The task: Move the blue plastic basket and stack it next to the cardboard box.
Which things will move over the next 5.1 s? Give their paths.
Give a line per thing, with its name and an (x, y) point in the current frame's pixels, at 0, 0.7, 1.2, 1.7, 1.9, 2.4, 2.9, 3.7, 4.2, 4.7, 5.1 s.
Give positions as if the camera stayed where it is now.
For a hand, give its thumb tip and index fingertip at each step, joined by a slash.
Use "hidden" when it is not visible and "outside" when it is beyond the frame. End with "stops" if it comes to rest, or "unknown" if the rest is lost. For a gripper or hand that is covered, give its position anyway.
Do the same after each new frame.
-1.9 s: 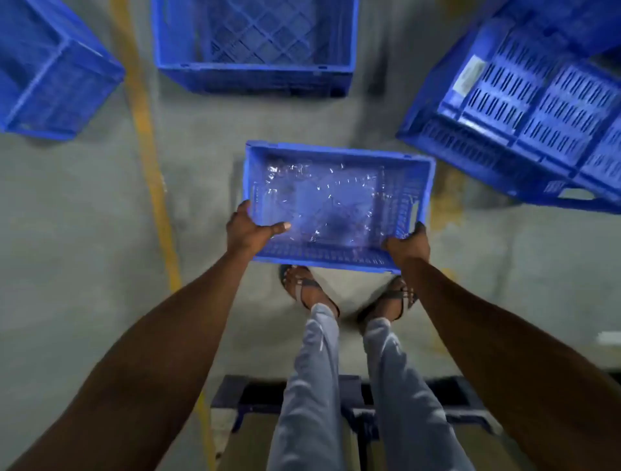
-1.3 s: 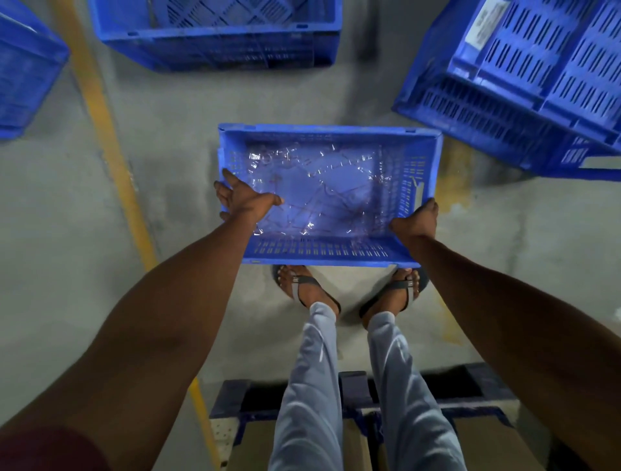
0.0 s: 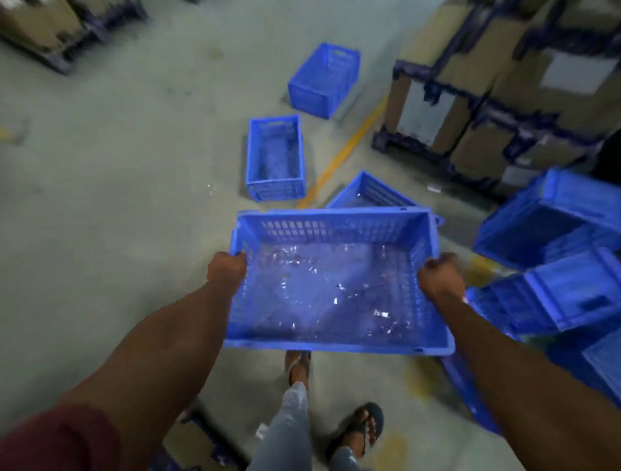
blue basket with clear plastic lining: (338, 282) (152, 243) outside outside outside outside outside outside outside outside outside
left hand: (243, 253)/(234, 271) outside outside outside outside outside outside outside outside outside outside
right hand: (429, 265)/(438, 268) (205, 159)/(228, 165) (1, 128)/(33, 130) outside outside outside outside outside outside outside outside

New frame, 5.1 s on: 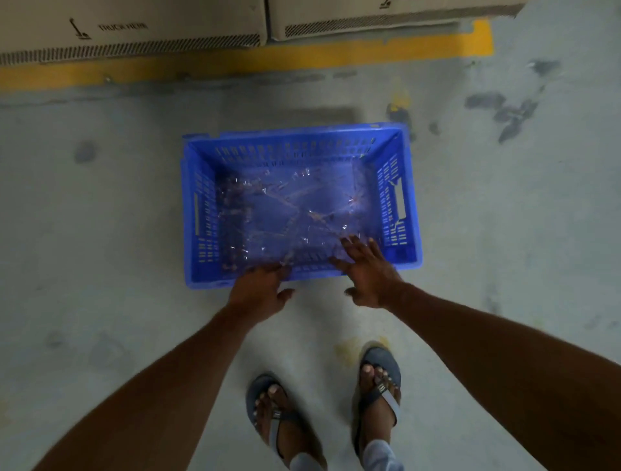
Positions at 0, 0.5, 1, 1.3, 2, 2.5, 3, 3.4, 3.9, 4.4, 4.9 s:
blue basket with clear plastic lining: (301, 206) (303, 200) (320, 203) stops
left hand: (296, 295)/(288, 268) (287, 282)/(295, 268) (286, 319)/(277, 283) outside unknown
right hand: (344, 297)/(330, 253) (362, 276)/(341, 261) (372, 321)/(377, 275) outside unknown

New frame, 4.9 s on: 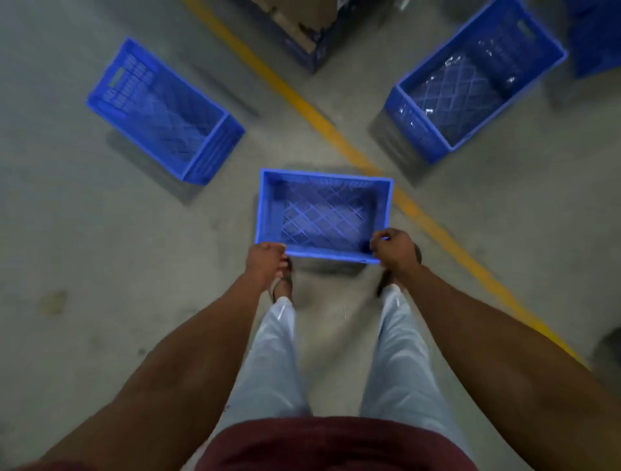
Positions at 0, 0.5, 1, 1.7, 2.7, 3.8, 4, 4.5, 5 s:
blue plastic lattice basket: (323, 217) (321, 214) (323, 213) (328, 223) (442, 303) outside outside outside outside
left hand: (281, 251)/(285, 251) (279, 228)/(259, 218) (289, 222)/(260, 206) (282, 217)/(262, 213) (464, 226)/(447, 185) outside outside outside outside
right hand: (374, 242)/(372, 246) (361, 235)/(378, 229) (363, 231)/(386, 226) (380, 233)/(387, 231) (568, 465)/outside outside outside outside outside

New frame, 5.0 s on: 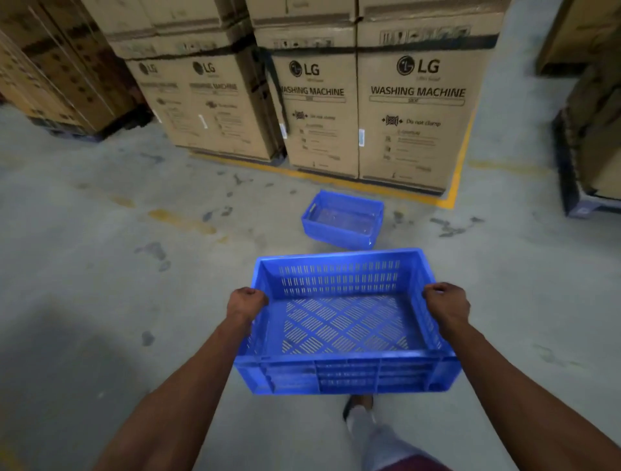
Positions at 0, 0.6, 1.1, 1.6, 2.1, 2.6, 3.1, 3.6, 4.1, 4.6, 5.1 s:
blue plastic lattice basket: (346, 322) (317, 213) (335, 198) (347, 198) (340, 198) (340, 199) (342, 198) (341, 198) (341, 201) stops
left hand: (266, 302)/(264, 304) (273, 190)/(271, 188) (306, 177)/(305, 179) (318, 190)/(316, 187) (319, 201)/(319, 200) (320, 201)/(321, 199) (320, 192)/(318, 189) (326, 199)/(322, 202) (330, 203)/(319, 205) (327, 208)/(318, 210) (327, 210)/(321, 210)
right hand: (427, 292)/(424, 293) (366, 199)/(366, 205) (360, 193)/(361, 196) (371, 201)/(373, 197) (347, 203)/(352, 207) (350, 208)/(352, 206) (361, 202)/(370, 197) (353, 204)/(365, 207) (349, 206)/(360, 210) stops

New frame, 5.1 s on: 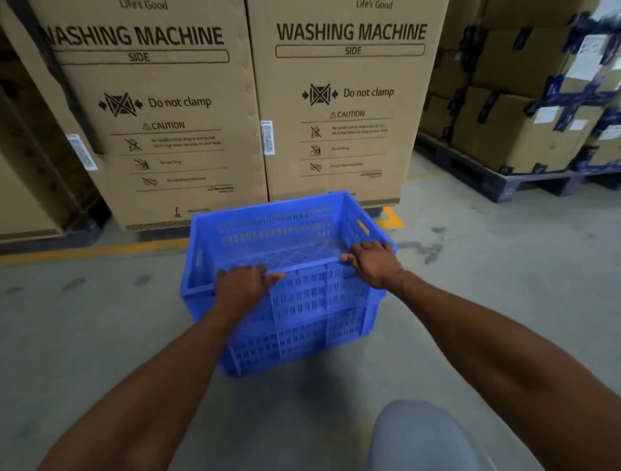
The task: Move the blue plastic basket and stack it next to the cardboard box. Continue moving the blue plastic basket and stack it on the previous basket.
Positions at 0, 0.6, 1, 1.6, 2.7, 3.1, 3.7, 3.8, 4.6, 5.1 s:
blue plastic lattice basket: (286, 259) (276, 257) (280, 258) (277, 261) (271, 242) (272, 235) (272, 235) (272, 235) hidden hidden
left hand: (280, 275)/(258, 283) (271, 283)/(249, 259) (261, 313)/(239, 267) (222, 323)/(213, 271) (227, 311)/(213, 265) (222, 244)/(224, 248) unknown
right hand: (342, 254)/(357, 258) (329, 264)/(338, 257) (326, 289)/(337, 240) (319, 290)/(325, 252) (314, 289)/(311, 253) (338, 325)/(329, 313) unknown

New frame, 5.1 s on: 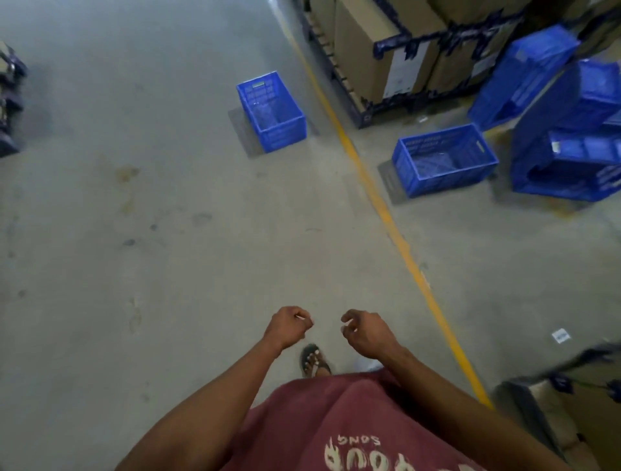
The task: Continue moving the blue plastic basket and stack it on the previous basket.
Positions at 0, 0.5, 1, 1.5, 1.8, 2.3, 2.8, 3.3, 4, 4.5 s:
blue plastic lattice basket: (272, 112) (272, 112) (272, 112) (272, 112) (272, 112) (272, 112) (274, 115) (274, 118) (251, 71) (252, 42)
left hand: (309, 323)/(311, 324) (283, 182)/(286, 181) (235, 93)/(236, 92) (220, 27)/(222, 29) (222, 15)/(224, 18) (241, 44)/(243, 48) (253, 82)/(256, 76) (257, 87)/(257, 80) (240, 22)/(243, 20) outside
right hand: (345, 329)/(344, 324) (312, 176)/(311, 178) (264, 97)/(264, 100) (254, 43)/(253, 44) (256, 42)/(255, 43) (257, 67)/(260, 71) (269, 110)/(280, 119) (274, 115)/(286, 125) (248, 55)/(255, 70) (229, 17)/(234, 25)

